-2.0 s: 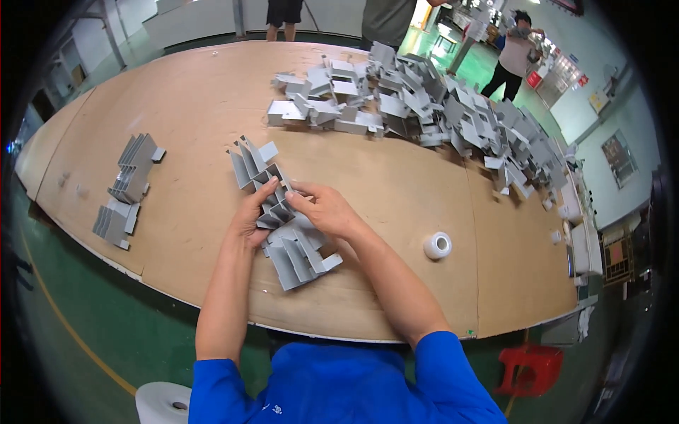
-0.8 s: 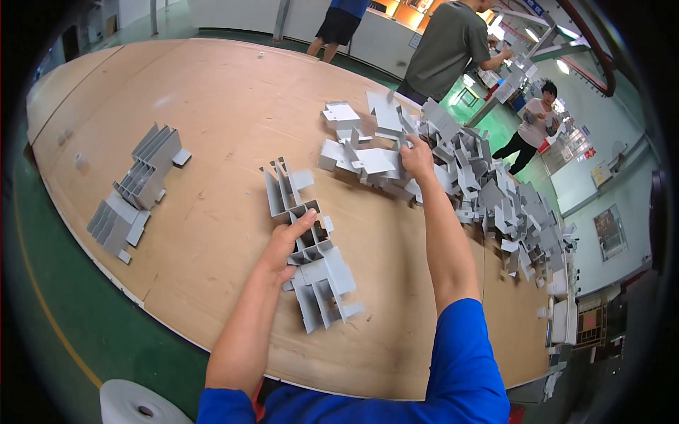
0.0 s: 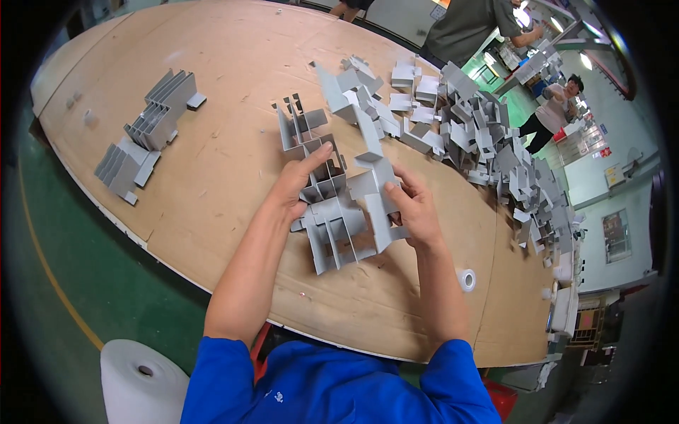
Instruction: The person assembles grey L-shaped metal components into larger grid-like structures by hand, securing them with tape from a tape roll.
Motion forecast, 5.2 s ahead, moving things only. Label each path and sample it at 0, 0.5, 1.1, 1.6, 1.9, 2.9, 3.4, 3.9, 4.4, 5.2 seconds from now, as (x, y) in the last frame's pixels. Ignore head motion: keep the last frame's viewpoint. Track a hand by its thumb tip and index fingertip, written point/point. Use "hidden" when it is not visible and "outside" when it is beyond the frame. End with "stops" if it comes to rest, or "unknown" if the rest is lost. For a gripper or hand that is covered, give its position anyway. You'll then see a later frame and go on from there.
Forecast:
stack of nested grey metal brackets: (325, 185) (326, 180) (321, 179) (311, 177) (312, 127) (272, 125) (271, 132) (296, 144) (332, 133) (401, 167)
grey bent metal bracket: (366, 159) (354, 170) (341, 176) hidden hidden hidden hidden hidden hidden hidden
grey bent metal bracket: hidden hidden hidden hidden (385, 91) (362, 94) (408, 79) (363, 120) (366, 130) hidden
left hand: (329, 144)/(337, 155) (330, 145)/(337, 156) (320, 150)/(319, 165) (312, 149)/(315, 157) (298, 114)/(302, 103) (270, 150)/(257, 110) (257, 107)/(258, 98) (304, 111)/(289, 95) (350, 135)/(336, 112) (402, 183)/(387, 136)
right hand: (388, 185)/(382, 168) (360, 206)/(363, 174) (342, 212)/(338, 184) (330, 190)/(336, 154) (319, 193)/(341, 132) (371, 95)/(373, 104) (378, 142)/(372, 134) (358, 201)/(357, 187) (347, 194)/(348, 182) (389, 207)/(434, 152)

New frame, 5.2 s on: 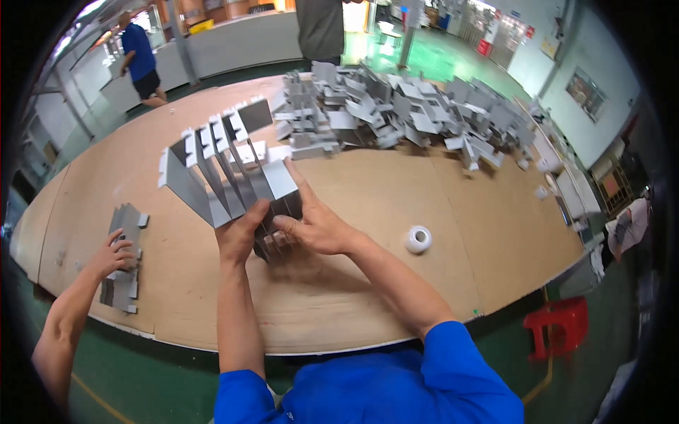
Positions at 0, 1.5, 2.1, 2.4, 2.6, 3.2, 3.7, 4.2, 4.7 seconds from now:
stack of nested grey metal brackets: (258, 191) (333, 197) stops
roll of clear tape: (418, 240) (417, 238) (402, 271) (400, 284) (407, 310) (450, 226) (329, 112) (304, 143) (339, 174)
left hand: (267, 201)/(246, 173) (267, 251)/(249, 226) (386, 293)/(386, 262) (387, 288)/(388, 277) (359, 265)/(358, 265) (279, 235)/(284, 234) (290, 125)/(298, 132) (291, 138)/(294, 136) (273, 188)/(273, 191)
right hand: (278, 223)/(293, 156) (421, 240)/(431, 225) (404, 268)/(399, 265) (400, 283)/(390, 279) (400, 305)/(385, 294) (440, 220)/(426, 214) (351, 128)/(338, 124) (318, 149)/(302, 152) (410, 182)/(398, 176)

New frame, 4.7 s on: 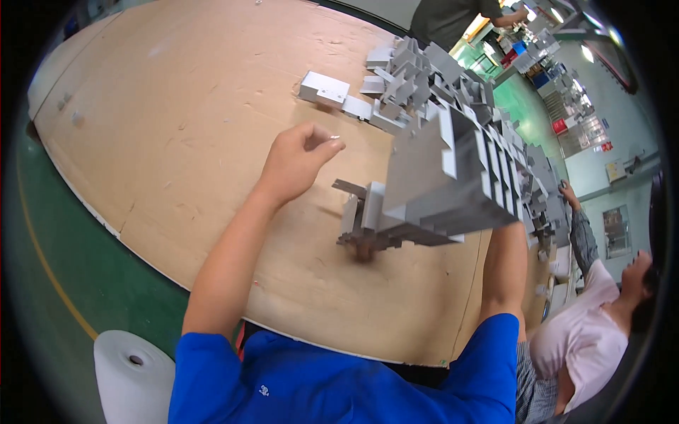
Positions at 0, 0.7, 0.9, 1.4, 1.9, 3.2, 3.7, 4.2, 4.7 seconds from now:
stack of nested grey metal brackets: (408, 207) (416, 201) (427, 198) (430, 194) (455, 194) (463, 217) (461, 292) (451, 277) (478, 265)
roll of clear tape: (420, 176) (432, 246) (437, 258) (418, 279) hidden (434, 285) (499, 225) (499, 225) (440, 309)
left hand: (340, 147)/(335, 149) (415, 248)/(380, 203) (418, 239)/(387, 197) (417, 235)/(388, 183) (425, 253)/(420, 202) (440, 251)/(441, 184) (431, 297)/(474, 266) (414, 287)/(457, 244) (445, 278)/(484, 233)
right hand: (458, 215)/(450, 203) (444, 249)/(435, 229) (447, 260)/(437, 239) (434, 272)/(427, 252) (374, 255)/(372, 241) (442, 281)/(449, 270) (511, 216)/(504, 205) (506, 225)/(491, 215) (441, 301)/(459, 297)

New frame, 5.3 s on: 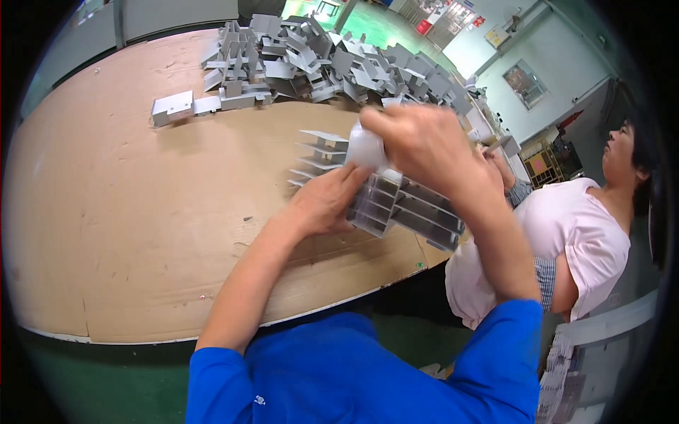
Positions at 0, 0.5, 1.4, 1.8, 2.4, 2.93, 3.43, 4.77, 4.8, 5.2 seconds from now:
stack of nested grey metal brackets: (377, 199) (361, 202) (279, 144) (227, 182) (230, 191) (222, 185) (243, 184) (45, 238) stops
roll of clear tape: (367, 146) (387, 119) (306, 208) (275, 197) (301, 228) (317, 251) (325, 245) (251, 225) (246, 226) (234, 229)
left hand: (346, 219)/(369, 169) (340, 222)/(354, 168) (276, 180)/(257, 121) (248, 210)/(244, 167) (270, 195)/(266, 172) (248, 191)/(220, 139) (250, 164)/(217, 148) (52, 237)/(32, 220) (51, 235)/(31, 222) (82, 148)/(72, 158)
right hand: (385, 135)/(378, 128) (397, 118)/(382, 114) (298, 203)/(291, 190) (270, 195)/(260, 184) (298, 219)/(290, 211) (314, 247)/(302, 243) (319, 246)/(308, 242) (263, 222)/(261, 213) (254, 225)/(254, 216) (215, 145)/(211, 125)

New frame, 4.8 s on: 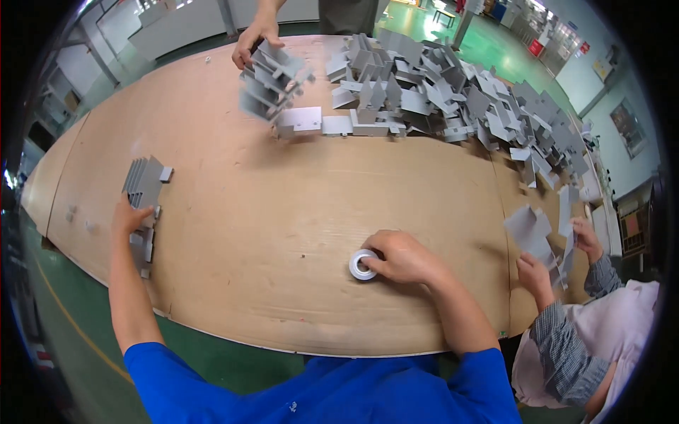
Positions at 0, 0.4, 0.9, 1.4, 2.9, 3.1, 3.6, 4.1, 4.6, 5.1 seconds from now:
stack of nested grey metal brackets: (272, 81) (272, 81) (232, 131) (246, 143) (309, 232) (309, 232) (309, 232) (286, 198) stops
grey bent metal bracket: (333, 124) (333, 124) (320, 130) (374, 107) (427, 199) (458, 255) (406, 206) (326, 178) (335, 177) (321, 187)
left hand: (151, 210)/(129, 192) (197, 146)/(184, 148) (258, 111)/(229, 115) (266, 136)/(230, 121) (420, 209)/(425, 194) (429, 201)/(438, 195) (393, 142)/(394, 131) (264, 196)/(264, 193) (266, 201)/(268, 197) (262, 203)/(264, 199)
right hand: (371, 261)/(372, 251) (345, 170)/(342, 147) (316, 143)/(303, 115) (382, 108)/(359, 84) (477, 218)/(462, 199) (511, 192)/(463, 170) (384, 196)/(380, 175) (316, 167)/(318, 163) (322, 174)/(330, 163) (314, 198)/(322, 175)

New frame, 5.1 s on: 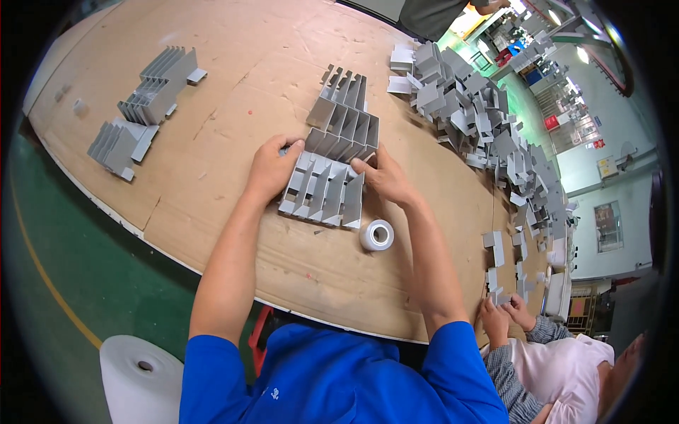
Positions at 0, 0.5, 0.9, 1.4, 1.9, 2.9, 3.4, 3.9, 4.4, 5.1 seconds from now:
roll of clear tape: (377, 235) (377, 235) (377, 235) (377, 235) (377, 235) (373, 232) (454, 278) (450, 286) (450, 295) (450, 328)
stack of nested grey metal brackets: (335, 148) (344, 147) (336, 139) (493, 144) (474, 184) (469, 192) stops
left hand: (302, 143)/(301, 141) (305, 111)/(287, 128) (341, 117)/(320, 129) (453, 164)/(452, 120) (423, 197)/(424, 156) (363, 222)/(353, 217) (431, 285)/(437, 268) (436, 295)/(443, 267) (443, 292)/(446, 287) (424, 247)/(421, 249)
right hand: (356, 161)/(365, 144) (371, 141)/(364, 147) (363, 125)/(350, 131) (459, 181)/(478, 121) (438, 215)/(467, 169) (426, 255)/(433, 234) (436, 283)/(441, 255) (438, 279)/(437, 265) (426, 286)/(423, 280) (455, 317)/(420, 292)

